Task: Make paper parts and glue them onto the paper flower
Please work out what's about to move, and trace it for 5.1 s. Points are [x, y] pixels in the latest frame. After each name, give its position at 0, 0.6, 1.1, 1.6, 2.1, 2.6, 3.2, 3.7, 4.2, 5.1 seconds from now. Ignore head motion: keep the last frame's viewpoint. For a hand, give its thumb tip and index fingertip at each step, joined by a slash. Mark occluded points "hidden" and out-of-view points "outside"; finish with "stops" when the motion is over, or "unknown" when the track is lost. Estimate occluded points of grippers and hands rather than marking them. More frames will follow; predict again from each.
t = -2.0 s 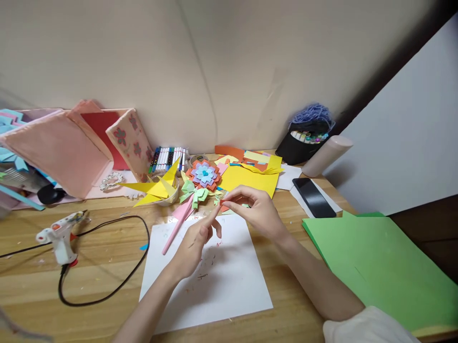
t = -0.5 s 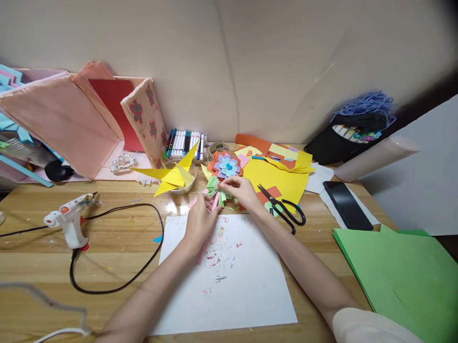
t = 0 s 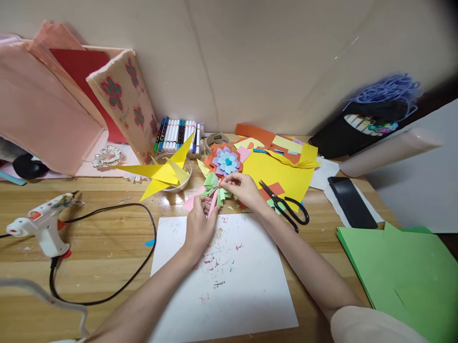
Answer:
layered paper flower with green bow and pink stem: [222, 174] [223, 175] [223, 175] [221, 174] [222, 172] [243, 171] [244, 182] [215, 183] [219, 186] [207, 186]
small orange paper piece: [220, 185] [220, 185] [220, 184] [224, 184] [230, 184] [237, 184] [236, 198] [210, 196] [213, 199] [204, 200]
left hand: [218, 205]/[211, 202] [217, 205]/[211, 201] [218, 205]/[212, 201] [218, 205]/[212, 202] [218, 204]/[210, 202] [237, 218]/[222, 217] [230, 230]/[212, 240] [210, 226]/[193, 235] [213, 230]/[194, 239] [210, 230]/[192, 233]
right hand: [221, 183]/[222, 185] [224, 188]/[221, 184] [223, 189]/[217, 187] [224, 191]/[218, 186] [230, 191]/[222, 182] [256, 209]/[248, 196] [244, 215]/[246, 219] [303, 199]/[288, 206] [250, 226]/[255, 232] [290, 292]/[291, 278]

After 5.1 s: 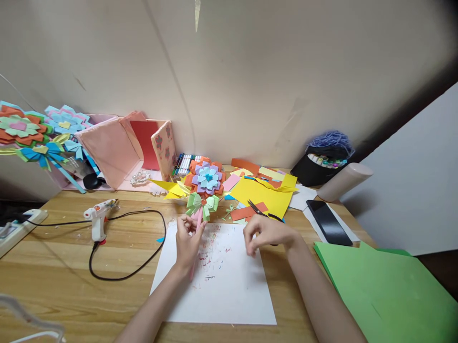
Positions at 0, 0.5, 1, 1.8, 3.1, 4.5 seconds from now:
layered paper flower with green bow and pink stem: [205, 191] [216, 196] [202, 191] [220, 200] [213, 196] [203, 193]
small orange paper piece: [203, 202] [214, 207] [201, 203] [216, 211] [211, 207] [202, 205]
left hand: [205, 222]/[194, 224] [213, 229]/[201, 227] [204, 223]/[194, 222] [215, 232]/[206, 229] [213, 228]/[202, 223] [208, 227]/[195, 220]
right hand: [248, 253]/[254, 252] [215, 217]/[220, 219] [252, 222]/[246, 226] [247, 193]/[243, 194] [255, 194]/[258, 198] [248, 227]/[246, 220]

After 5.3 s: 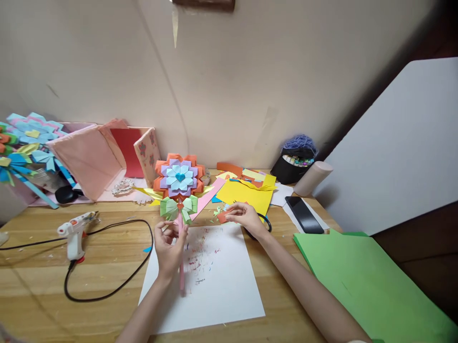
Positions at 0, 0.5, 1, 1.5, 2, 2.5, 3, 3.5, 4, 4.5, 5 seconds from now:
layered paper flower with green bow and pink stem: [180, 193] [103, 202] [115, 200] [125, 199] [122, 201] [128, 201] [218, 213] [220, 229] stops
small orange paper piece: [180, 206] [113, 213] [120, 213] [131, 213] [129, 213] [133, 212] [216, 223] [218, 233] stops
left hand: [187, 228]/[172, 224] [138, 224]/[117, 232] [144, 226]/[126, 233] [150, 227]/[135, 233] [149, 227]/[133, 232] [153, 226]/[139, 232] [214, 246]/[205, 242] [192, 226]/[197, 219] [184, 205]/[186, 205] [152, 188]/[185, 192] [207, 274]/[201, 284]
right hand: [227, 218]/[228, 212] [171, 182]/[169, 183] [173, 188]/[164, 186] [173, 192]/[177, 189] [174, 187]/[175, 187] [185, 157]/[178, 179] [265, 162]/[256, 181] [227, 171]/[224, 193] [203, 183]/[203, 204] [190, 191]/[170, 210] [227, 173]/[224, 185]

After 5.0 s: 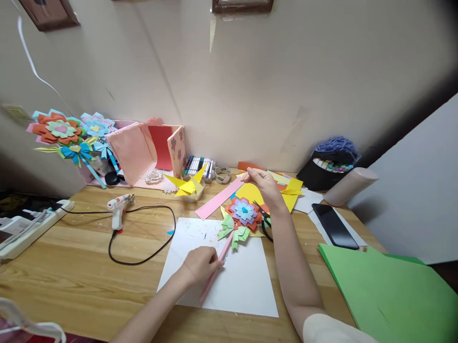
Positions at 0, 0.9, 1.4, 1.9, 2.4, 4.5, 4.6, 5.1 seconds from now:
layered paper flower with green bow and pink stem: [238, 224] [155, 161] [56, 187] outside [73, 141] hidden hidden hidden
small orange paper piece: [235, 228] [161, 175] [75, 201] outside hidden hidden hidden hidden
left hand: [222, 262]/[216, 269] [170, 225]/[176, 219] [89, 239]/[96, 233] [12, 226]/[26, 224] [95, 161]/[101, 164] [358, 255]/[363, 288] [350, 250]/[350, 263] [334, 253]/[336, 252]
right hand: [250, 168]/[245, 180] [160, 212]/[153, 216] [83, 237]/[78, 250] [36, 279]/[47, 266] [87, 204]/[69, 232] [356, 301]/[347, 293] [360, 313]/[369, 300] [405, 329]/[385, 316]

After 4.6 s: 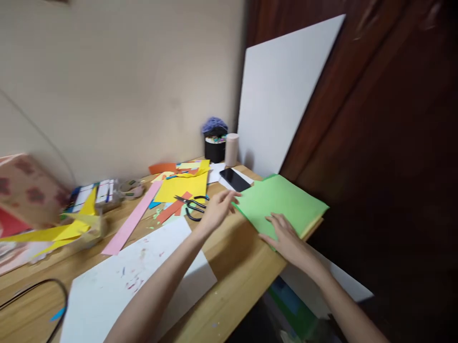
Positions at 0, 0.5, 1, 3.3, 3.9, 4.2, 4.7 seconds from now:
left hand: [231, 197]/[237, 206] [237, 204]/[238, 203] [250, 203]/[244, 202] [247, 200]/[248, 202] [244, 201]/[249, 202] [265, 214]/[264, 204] [275, 218]/[271, 206]
right hand: [261, 234]/[263, 220] [275, 224]/[270, 224] [281, 221]/[277, 225] [283, 223]/[276, 223] [281, 230]/[276, 229] [289, 225]/[283, 227] [284, 225]/[283, 230]

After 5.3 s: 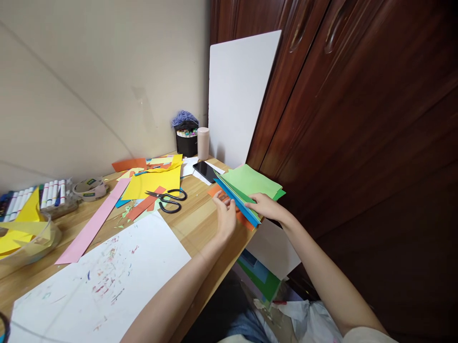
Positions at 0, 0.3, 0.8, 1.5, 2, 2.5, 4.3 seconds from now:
light blue paper sheet: hidden hidden [241, 195] hidden hidden [238, 202] [61, 275]
left hand: [232, 199]/[224, 191] [231, 199]/[233, 199] [243, 201]/[243, 196] [239, 198]/[238, 204] [247, 201]/[244, 205] [246, 202]/[246, 203] outside
right hand: [245, 204]/[247, 209] [246, 202]/[245, 204] [248, 202]/[245, 201] [249, 199]/[253, 205] [245, 201]/[248, 205] [246, 201]/[250, 206] [196, 211]/[198, 230]

